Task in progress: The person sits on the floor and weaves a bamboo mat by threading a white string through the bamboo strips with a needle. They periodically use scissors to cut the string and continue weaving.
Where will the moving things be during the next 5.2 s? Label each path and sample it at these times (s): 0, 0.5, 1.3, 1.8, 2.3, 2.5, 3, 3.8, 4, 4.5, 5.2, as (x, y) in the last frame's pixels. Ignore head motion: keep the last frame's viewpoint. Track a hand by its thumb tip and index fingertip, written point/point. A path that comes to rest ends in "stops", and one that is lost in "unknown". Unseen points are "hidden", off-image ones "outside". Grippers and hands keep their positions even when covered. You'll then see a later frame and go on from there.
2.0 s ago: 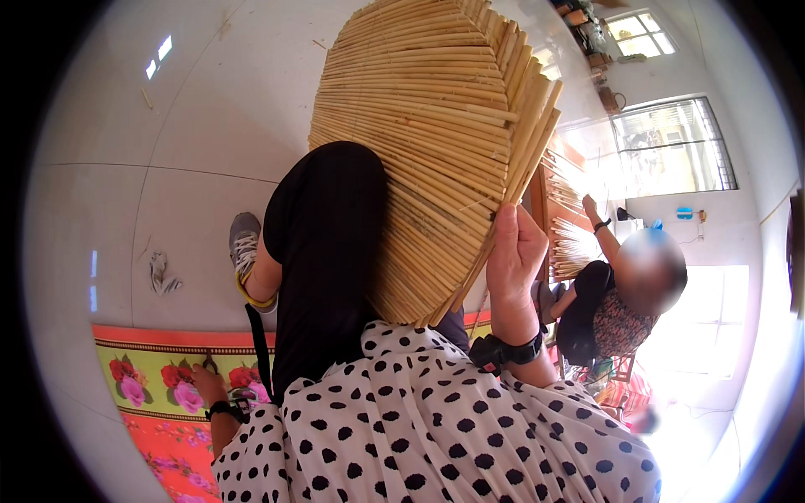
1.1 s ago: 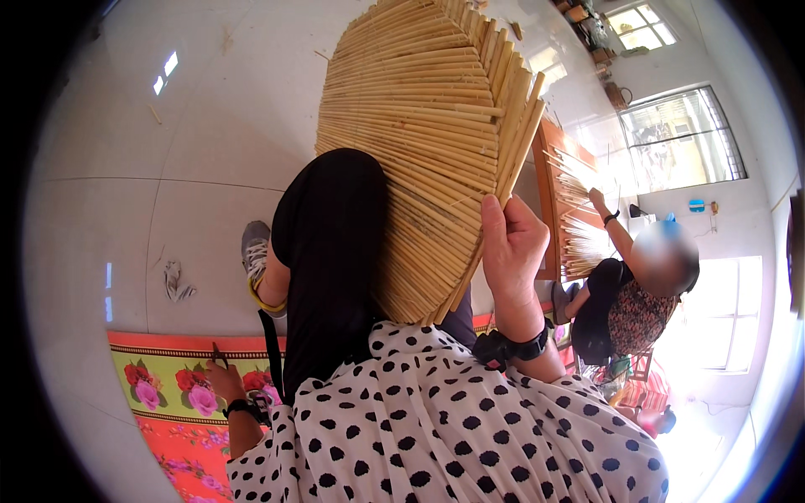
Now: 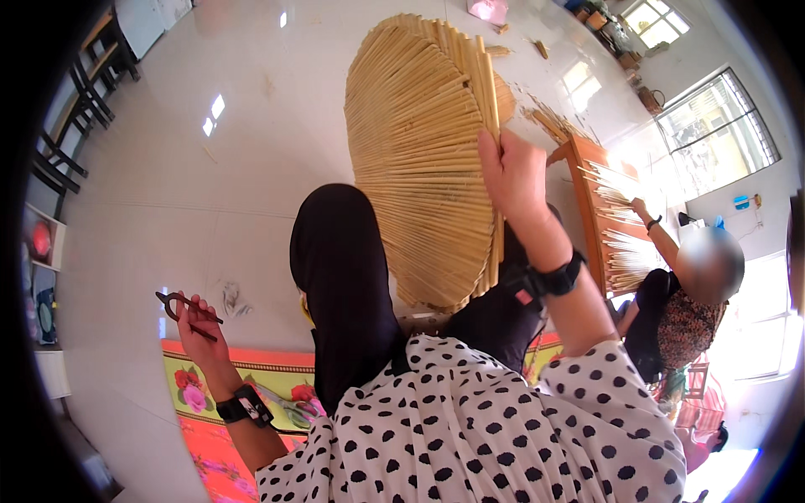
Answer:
round bamboo mat: (425, 161) (407, 134) (422, 153) (422, 161) (422, 146) (420, 148) (433, 136) (501, 189) (502, 197) (469, 178) (453, 170)
dark metal pliers: (186, 312) (134, 268) (289, 69) (357, 119) (345, 100) (339, 99) (344, 95) (441, 202) (456, 224) (435, 243) (434, 244)
left hand: (183, 308)/(181, 290) (154, 274)/(137, 237) (344, 114)/(316, 78) (404, 144)/(380, 121) (364, 134)/(354, 110) (365, 134)/(352, 113) (372, 133)/(353, 108) (473, 209)/(475, 200) (492, 241)/(494, 229) (451, 248)/(452, 238) (443, 272)/(445, 270)
right hand: (480, 133)/(496, 155) (473, 82)/(486, 92) (436, 98)/(438, 92) (417, 123)/(417, 111) (471, 39)/(469, 41) (492, 86)/(487, 91) (404, 159)/(413, 126) (502, 189)/(493, 193) (513, 206)/(507, 200) (517, 187)/(515, 189) (513, 174)/(516, 182)

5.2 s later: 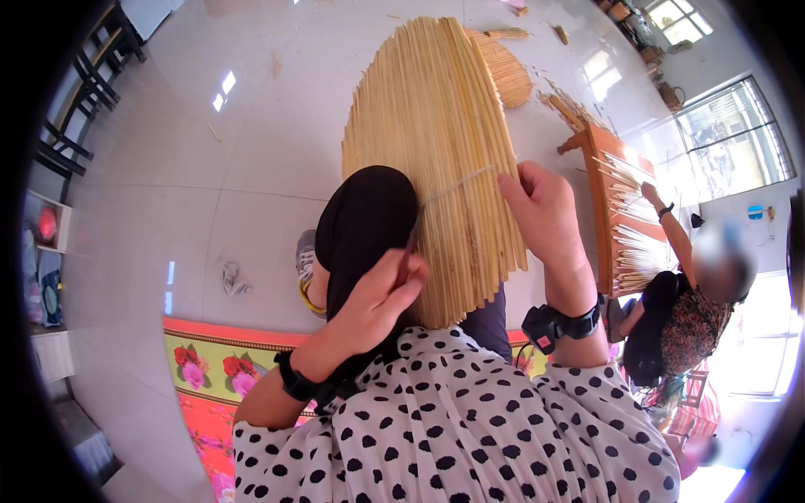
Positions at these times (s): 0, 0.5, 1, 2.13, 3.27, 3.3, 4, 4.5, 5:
dark metal pliers: (411, 249) (466, 205) (474, 212) (466, 203) (456, 208) (451, 211) (429, 242) (292, 253) (274, 328)
needle with white string: (481, 172) (481, 172) (481, 172) (479, 163) (474, 167) (471, 168) (478, 198) (484, 235) (467, 297)
left hand: (416, 281)/(420, 278) (456, 238)/(454, 225) (467, 240)/(459, 224) (464, 243)/(460, 231) (458, 256)/(453, 229) (453, 258)/(449, 232) (416, 293)/(425, 269) (299, 293)/(305, 285) (281, 333)/(278, 335)
right hand: (502, 178)/(508, 186) (497, 177)/(501, 187) (495, 177)/(498, 186) (492, 178)/(496, 187) (493, 177)/(499, 188) (493, 176)/(499, 188) (510, 218)/(513, 194) (509, 238)/(510, 234) (495, 289)/(488, 281)

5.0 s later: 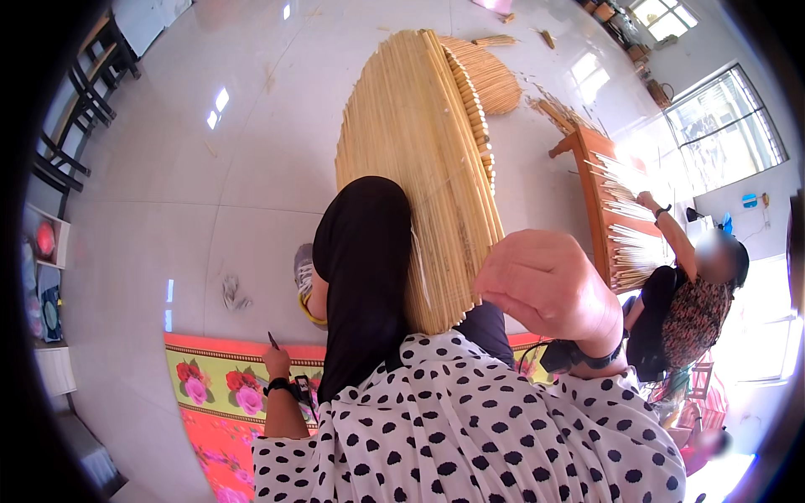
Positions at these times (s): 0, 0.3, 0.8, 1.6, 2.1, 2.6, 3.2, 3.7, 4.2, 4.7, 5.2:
round bamboo mat: (424, 176) (424, 176) (424, 176) (426, 176) (440, 177) (438, 171) (436, 196) (448, 199) (434, 204) (447, 204) (447, 206)
needle with white string: (468, 299) (460, 283) (432, 258) (377, 192) (361, 195) (375, 204) (186, 353) (190, 361) (199, 375) (476, 260) (479, 260)
left hand: (281, 348)/(278, 351) (261, 269)/(259, 263) (404, 274)/(404, 262) (366, 208)/(369, 206) (352, 208)/(358, 205) (357, 235)/(358, 231) (116, 335)/(111, 317) unknown
right hand: (495, 290)/(488, 281) (496, 284)/(486, 273) (473, 241)/(472, 212) (467, 137)/(473, 150) (504, 143)/(513, 168) (513, 201)/(514, 194) (504, 234)/(503, 231) (501, 239)/(506, 247) (497, 240)/(494, 237) (508, 242)/(505, 228) (506, 243)/(505, 227)

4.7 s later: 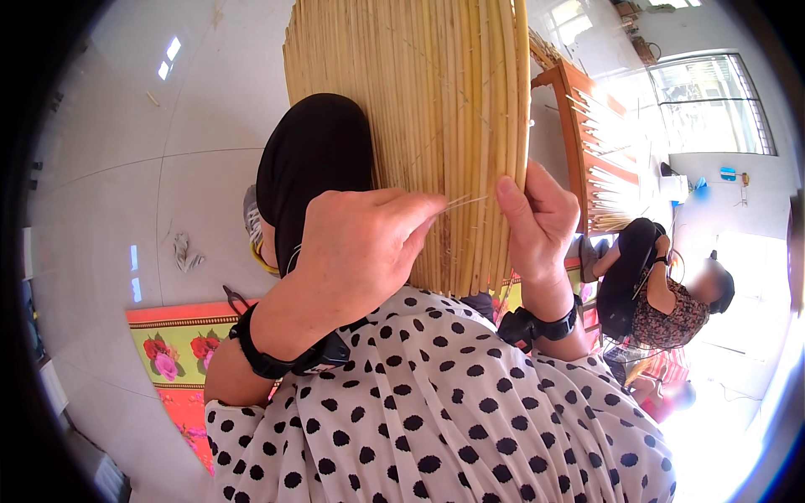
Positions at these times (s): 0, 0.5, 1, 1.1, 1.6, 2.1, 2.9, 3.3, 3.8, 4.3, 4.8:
round bamboo mat: (421, 126) (421, 129) (421, 130) (419, 130) (338, 120) (255, 152) (277, 132) (269, 135) (284, 128) (312, 120) (344, 105)
needle with white string: (460, 199) (464, 199) (464, 200) (462, 201) (361, 249) hidden hidden hidden hidden hidden (383, 229)
left hand: (418, 217)/(434, 203) (420, 216)/(437, 204) (417, 217)/(435, 207) (416, 216)/(432, 208) (337, 258)/(352, 244) (278, 299)/(278, 288) (288, 281)/(294, 272) (296, 268)/(296, 254) (318, 262)/(303, 247) (336, 235)/(353, 211) (368, 223)/(376, 206)
right hand: (501, 178)/(496, 160) (500, 178)/(497, 158) (499, 179)/(496, 162) (495, 179)/(494, 161) (431, 234)/(419, 182) (364, 255)/(343, 230) (377, 249)/(356, 214) (376, 258)/(345, 219) (400, 280)/(359, 213) (392, 325)/(401, 195) (418, 263)/(420, 183)

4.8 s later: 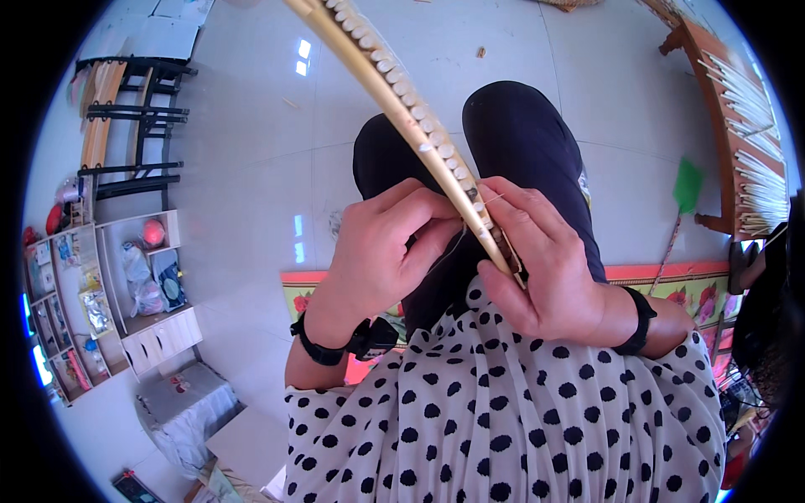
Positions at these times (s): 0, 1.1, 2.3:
round bamboo mat: (409, 126) (478, 131) (493, 128)
needle with white string: (463, 230) (440, 213) (496, 202)
left hand: (452, 224)/(454, 211) (414, 231)/(389, 236) (458, 230)/(470, 209)
right hand: (495, 264)/(491, 189) (537, 224)/(541, 183) (545, 223)/(550, 177)

